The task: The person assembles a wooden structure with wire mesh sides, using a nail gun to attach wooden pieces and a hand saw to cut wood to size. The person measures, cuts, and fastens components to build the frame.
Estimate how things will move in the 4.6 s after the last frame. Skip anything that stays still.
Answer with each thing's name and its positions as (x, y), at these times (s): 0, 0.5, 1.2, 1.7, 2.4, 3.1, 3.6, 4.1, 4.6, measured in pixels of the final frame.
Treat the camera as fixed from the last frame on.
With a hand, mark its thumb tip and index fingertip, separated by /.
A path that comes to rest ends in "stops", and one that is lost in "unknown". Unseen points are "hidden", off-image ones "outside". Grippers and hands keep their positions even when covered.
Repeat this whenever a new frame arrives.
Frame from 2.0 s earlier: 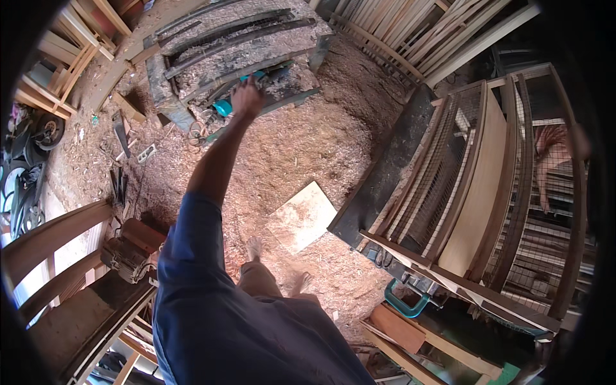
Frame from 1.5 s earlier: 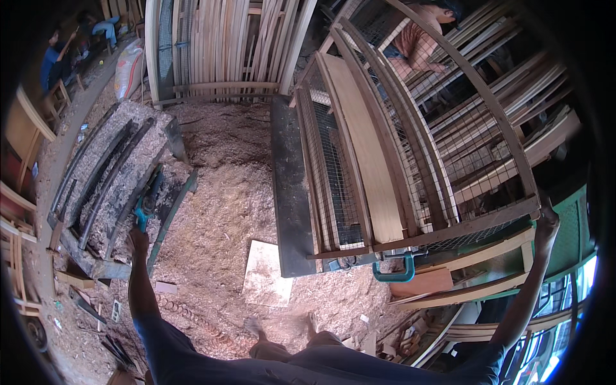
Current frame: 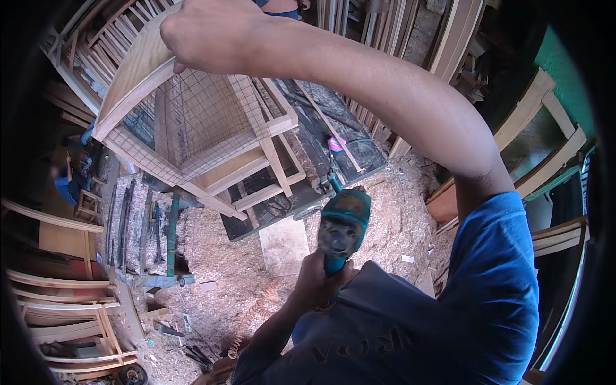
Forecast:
teal pneumatic nail gun: (342, 229) (394, 177) (378, 164) (365, 153) (365, 153) (372, 150) (368, 155) (398, 173) (356, 187)
short wooden trim strip: hidden hidden hidden hidden (149, 87) (173, 70) (167, 75) (163, 78) (159, 79)
left hand: (347, 265)/(342, 253) (399, 197)/(394, 186) (389, 180)/(383, 177) (406, 210)/(405, 204) (171, 72)/(176, 59) (163, 80)/(170, 64) (162, 85)/(168, 70) (160, 89)/(175, 67) (166, 82)/(177, 62)
right hand: (179, 42)/(184, 43) (195, 42)/(192, 43) (190, 69)/(193, 68) (197, 55)/(198, 54) (200, 54)/(203, 40) (376, 137)/(391, 134) (367, 156)/(374, 156) (396, 173)/(395, 172) (345, 201)/(346, 204)

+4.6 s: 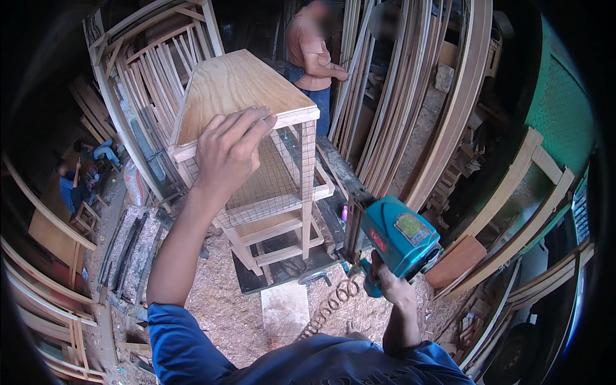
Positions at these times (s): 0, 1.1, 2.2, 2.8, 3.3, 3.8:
teal pneumatic nail gun: (390, 243) (350, 187) (294, 251) (235, 240) (266, 240) (294, 262)
left hand: (252, 134)/(269, 121) (258, 129)/(272, 120) (195, 147)/(192, 133) (198, 150)/(191, 144) (196, 148)/(189, 145) (190, 152)/(196, 149)
right hand: (375, 257)/(374, 260) (339, 194)/(340, 185) (291, 253)/(294, 250) (253, 237)/(257, 228) (274, 246)/(279, 240) (284, 272)/(286, 272)

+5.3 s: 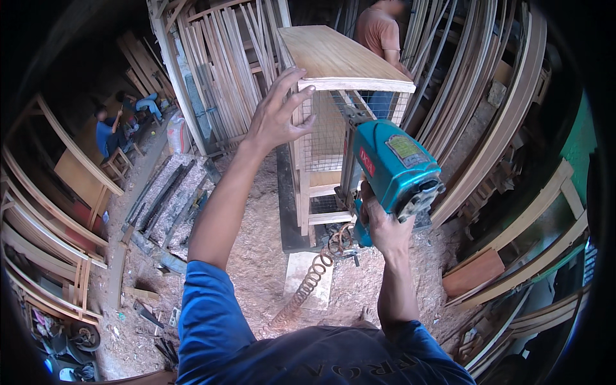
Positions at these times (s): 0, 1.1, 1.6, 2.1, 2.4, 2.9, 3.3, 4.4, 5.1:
teal pneumatic nail gun: (387, 173) (352, 140) (350, 140) (378, 158) (396, 144) (418, 154) (421, 140) (373, 145) (421, 289)
left hand: (310, 116)/(314, 89) (312, 117)/(304, 86) (314, 117)/(294, 80) (313, 116)/(296, 83) (311, 114)/(297, 82) (307, 117)/(308, 84) (307, 117)/(307, 83) (312, 113)/(298, 74) (332, 219)/(328, 209)
right hand: (363, 191)/(367, 187) (338, 159)/(342, 154) (330, 166)/(336, 155) (358, 169)/(362, 167) (379, 156)/(381, 155) (401, 165)/(402, 162) (406, 152)/(406, 153) (361, 159)/(364, 158) (413, 295)/(412, 299)

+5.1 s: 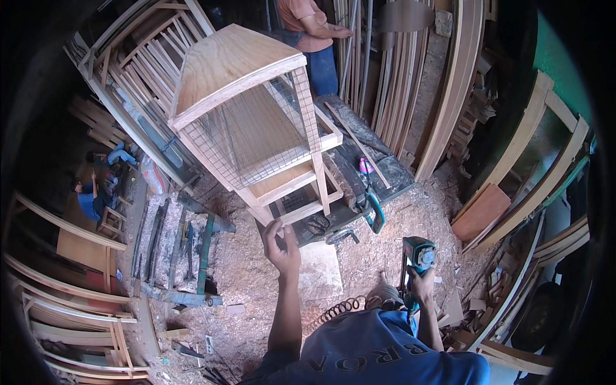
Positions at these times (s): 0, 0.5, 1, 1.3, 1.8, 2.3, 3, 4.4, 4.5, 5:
teal pneumatic nail gun: (417, 260) (435, 219) (432, 208) (423, 220) (428, 248) (432, 224) (392, 178) (390, 169) stops
long thin wooden strip: (359, 144) (359, 144) (359, 144) (359, 144) (359, 144) (359, 144) (359, 144) (365, 139) (373, 137) (452, 175)
left hand: (287, 224)/(278, 217) (282, 171)/(271, 159) (268, 174)/(274, 158) (264, 174)/(281, 156) (262, 173)/(280, 156) (330, 256)/(329, 248) (390, 296)/(385, 298) (398, 223)/(391, 224) (399, 199)/(390, 201) (403, 215)/(402, 210)
right hand: (409, 269)/(410, 272) (430, 224)/(433, 227) (426, 213)/(430, 216) (418, 226)/(421, 227) (420, 253)/(423, 255) (431, 220)/(433, 227) (394, 171)/(389, 175) (385, 190)/(378, 191) (392, 192)/(383, 193) (415, 213)/(403, 209)

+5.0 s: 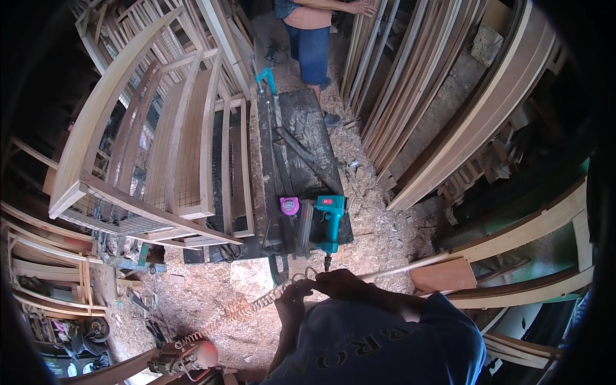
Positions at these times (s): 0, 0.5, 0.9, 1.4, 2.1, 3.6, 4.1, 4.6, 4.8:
long thin wooden strip: (385, 272) (319, 319) (276, 322) (292, 311) (257, 310) (233, 189) (276, 197) (242, 219) (231, 199)
black pen: hidden hidden hidden (278, 232) (292, 225) (284, 193) (346, 260) (302, 244) (278, 215)
left hand: (302, 289)/(305, 282) (255, 311)/(259, 307) (220, 313)/(206, 304) (211, 318)/(198, 314) (194, 308)/(185, 304) (146, 227)/(148, 220) (147, 215)/(146, 219) stops
right hand: (321, 290)/(306, 281) (263, 320)/(248, 310) (299, 260)/(295, 247) (296, 239)/(299, 231) (295, 230)/(300, 228) (270, 198)/(277, 189) (317, 252)/(330, 247) (277, 247)/(292, 235) (257, 222)/(272, 210)

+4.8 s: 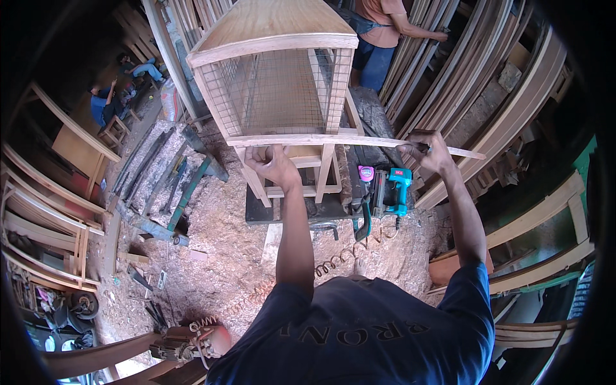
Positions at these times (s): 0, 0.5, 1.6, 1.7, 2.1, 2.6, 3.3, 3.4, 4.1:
long thin wooden strip: (358, 141) (356, 135) (347, 137) (347, 137) (348, 135) (354, 134) (347, 140) stops
left hand: (273, 139)/(253, 144) (271, 146)/(253, 147) (284, 136)/(275, 138) (286, 136)/(275, 139) (289, 136)/(274, 140) (288, 146)/(276, 138) (286, 139)/(276, 137) (286, 139)/(277, 137) (278, 139)/(273, 142)
right hand: (402, 150)/(409, 145) (395, 141)/(400, 133) (396, 141)/(399, 138) (396, 141)/(399, 138) (397, 139)/(402, 136) (410, 140)/(415, 138) (396, 146)/(403, 145) (397, 146)/(403, 144) (397, 142)/(399, 134)

